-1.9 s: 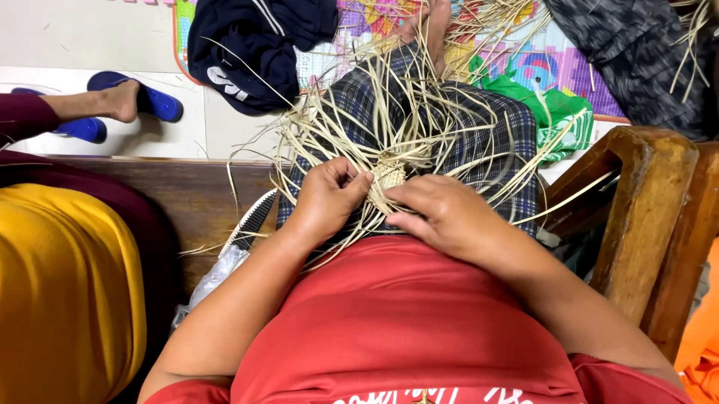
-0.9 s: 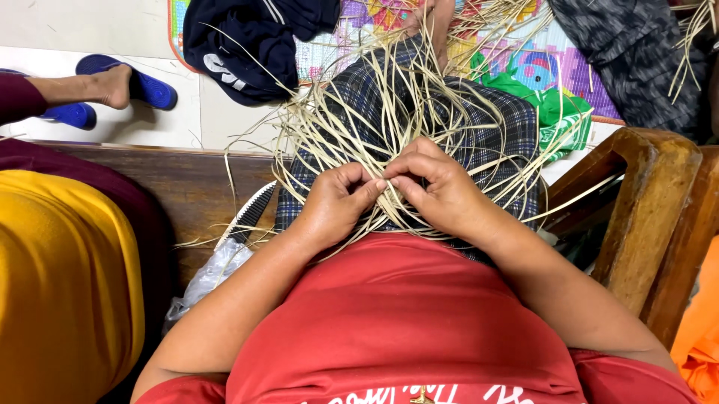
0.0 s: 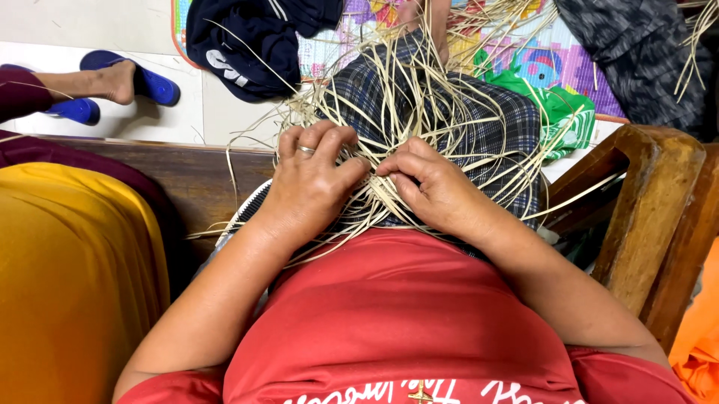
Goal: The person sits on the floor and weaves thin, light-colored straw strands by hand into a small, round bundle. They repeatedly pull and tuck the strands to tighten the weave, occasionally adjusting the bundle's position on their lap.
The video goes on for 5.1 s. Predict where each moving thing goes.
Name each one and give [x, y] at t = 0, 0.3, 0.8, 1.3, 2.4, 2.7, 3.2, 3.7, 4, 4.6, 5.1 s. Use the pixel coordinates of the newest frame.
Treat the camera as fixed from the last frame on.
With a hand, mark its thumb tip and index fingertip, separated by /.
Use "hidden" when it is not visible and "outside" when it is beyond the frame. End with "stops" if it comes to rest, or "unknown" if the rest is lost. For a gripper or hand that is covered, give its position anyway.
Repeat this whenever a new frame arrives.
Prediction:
small round woven straw piece with long loose strands: [382, 186] [383, 189] [377, 186] [379, 176] [375, 180] [375, 181] [376, 180] [388, 173] stops
left hand: [366, 169]/[361, 168] [379, 178]/[353, 172] [334, 165]/[318, 166] [362, 169]/[364, 173] [356, 176]/[357, 182] [357, 176]/[364, 178] [364, 179]/[368, 171] [357, 174]/[368, 171] [355, 175]/[367, 176] stops
right hand: [392, 173]/[378, 172] [390, 174]/[374, 173] [387, 173]/[371, 167] [401, 168]/[385, 158] [385, 169]/[372, 167] [376, 164]/[366, 165] [381, 178]/[390, 178] [418, 185]/[410, 180] [401, 221]/[395, 216] [441, 174]/[419, 159] [423, 206]/[406, 205]

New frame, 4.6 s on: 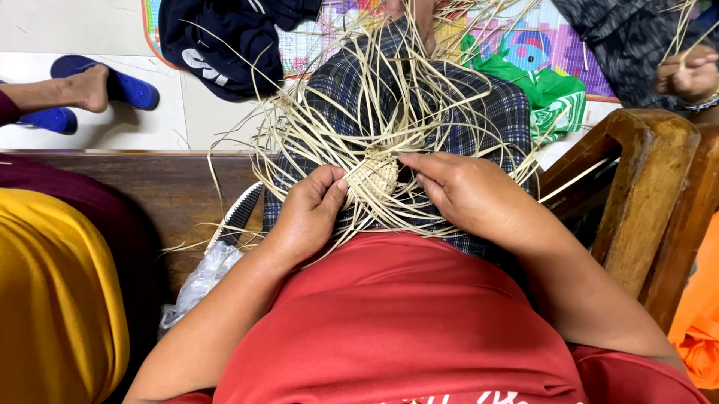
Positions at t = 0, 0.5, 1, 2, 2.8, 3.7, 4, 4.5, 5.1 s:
small round woven straw piece with long loose strands: [374, 177] [371, 179] [371, 179] [372, 178] [372, 178] [364, 191] [363, 197] [364, 202] [366, 204]
left hand: [343, 182]/[356, 185] [338, 182]/[351, 184] [339, 181]/[352, 182] [342, 179]/[354, 181] [360, 178]/[355, 182] [355, 196]/[353, 193] [356, 205]/[353, 204] [358, 207]/[352, 208] [355, 210]/[348, 215]
right hand: [425, 175]/[403, 160] [408, 209]/[392, 208] [406, 234]/[396, 231] [390, 240]/[364, 221] [383, 242]/[360, 226] [409, 188]/[384, 168] [420, 185]/[393, 173] [406, 192]/[380, 185] [403, 195]/[371, 185]

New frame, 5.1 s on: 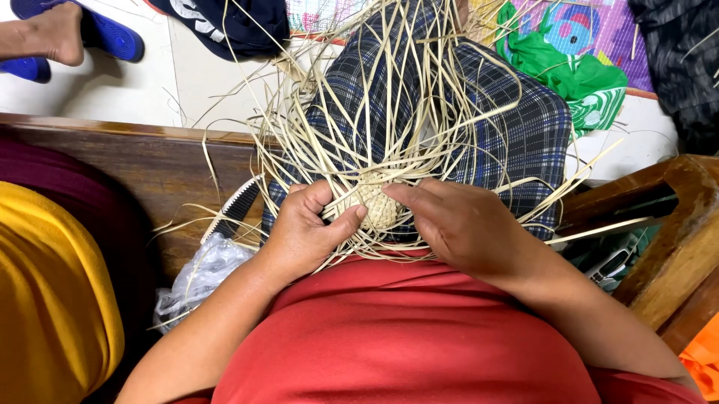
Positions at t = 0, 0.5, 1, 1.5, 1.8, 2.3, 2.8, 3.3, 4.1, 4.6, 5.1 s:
small round woven straw piece with long loose strands: [376, 204] [378, 203] [377, 202] [378, 203] [379, 202] [380, 200] [381, 199] [382, 196] [376, 188] [382, 190] [387, 191]
left hand: [363, 208]/[354, 212] [366, 205]/[354, 218] [344, 192]/[345, 220] [342, 189]/[348, 217] [342, 188]/[348, 219] [343, 185]/[359, 208] [350, 181]/[356, 211] [353, 177]/[356, 208] [357, 167]/[368, 188] [352, 175]/[353, 204] [361, 179]/[331, 214]
right hand: [422, 202]/[386, 184] [420, 204]/[384, 187] [417, 207]/[379, 188] [417, 210]/[378, 189] [412, 212]/[374, 194] [409, 213]/[370, 194] [411, 212]/[373, 198] [406, 211]/[374, 206] [371, 217]/[389, 203] [419, 218]/[418, 192] [576, 190]/[588, 160]

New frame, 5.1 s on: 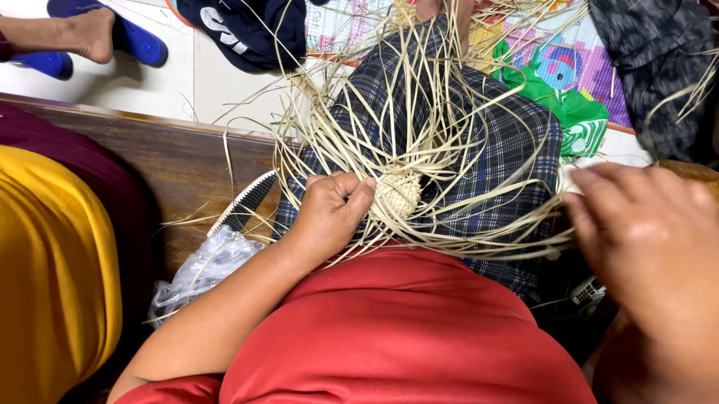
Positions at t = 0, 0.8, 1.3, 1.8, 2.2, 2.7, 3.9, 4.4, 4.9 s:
small round woven straw piece with long loose strands: [397, 193] [387, 201] [383, 202] [392, 197] [401, 191] [406, 194] [404, 203] [401, 199] [410, 195]
left hand: [372, 182]/[343, 212] [366, 194]/[370, 192] [371, 195]/[374, 196] [376, 191]/[378, 192] [381, 186]/[380, 188] [391, 187]/[388, 193] [394, 194]/[391, 201] [387, 192]/[384, 201] [389, 186]/[374, 201]
right hand: [564, 197]/[573, 171] [399, 218]/[394, 199] [370, 184]/[367, 177] [397, 215]/[407, 219] [436, 225]/[434, 223] [404, 212]/[404, 213] [398, 176]/[387, 183] [402, 216]/[403, 211] [451, 209]/[455, 207]

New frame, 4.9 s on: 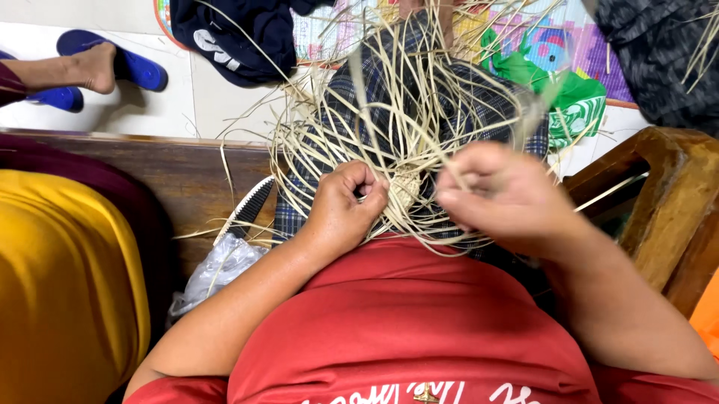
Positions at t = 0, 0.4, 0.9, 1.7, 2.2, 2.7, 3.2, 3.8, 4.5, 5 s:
small round woven straw piece with long loose strands: [401, 190] [401, 190] [403, 190] [403, 195] [404, 193] [406, 199] [402, 194] [397, 193] [392, 197] [386, 193]
left hand: [383, 184]/[368, 199] [385, 184]/[376, 198] [389, 189]/[379, 198] [384, 183]/[379, 200] [389, 185]/[386, 195] [394, 185]/[386, 196] [387, 186]/[373, 195] [386, 186]/[374, 193] [381, 176]/[369, 175] [372, 172]/[367, 166]
right hand: [441, 200]/[444, 198] [408, 205]/[408, 210] [450, 194]/[434, 155] [404, 210]/[404, 214] [407, 205]/[412, 197] [411, 196]/[403, 199] [414, 187]/[426, 185] [589, 139]/[595, 123] [399, 184]/[391, 172] [384, 166]/[378, 167]

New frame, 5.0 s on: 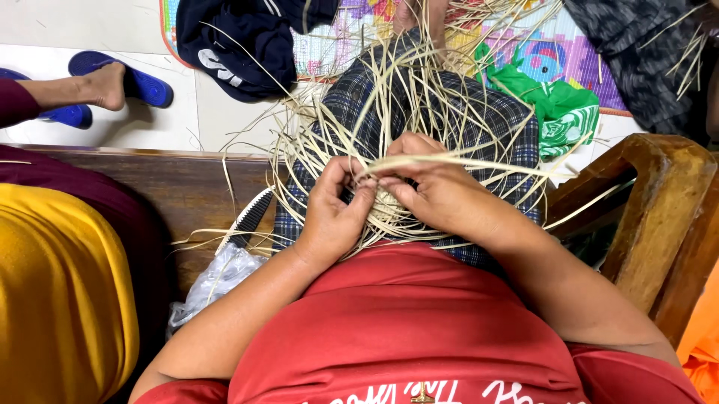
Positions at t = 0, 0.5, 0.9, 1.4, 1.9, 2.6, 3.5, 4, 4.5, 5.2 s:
small round woven straw piece with long loose strands: [385, 202] [378, 207] [381, 209] [381, 215] [373, 209] [377, 212] [377, 216] [377, 212] [379, 209] [381, 204]
left hand: [371, 182]/[367, 176] [359, 169]/[355, 171] [309, 115]/[305, 118] [250, 91]/[159, 45] [378, 164]/[376, 145] [386, 186]/[355, 171] [233, 224]/[220, 221] [336, 194]/[330, 186] [362, 198]/[361, 198] [354, 198]/[360, 205]
right hand: [383, 176]/[377, 177] [372, 186]/[363, 174] [373, 191]/[374, 192] [379, 192]/[375, 189] [374, 190]/[378, 184] [377, 189]/[379, 188] [372, 183]/[376, 193] [377, 185]/[379, 191] [378, 180]/[378, 187] [395, 215]/[386, 202]

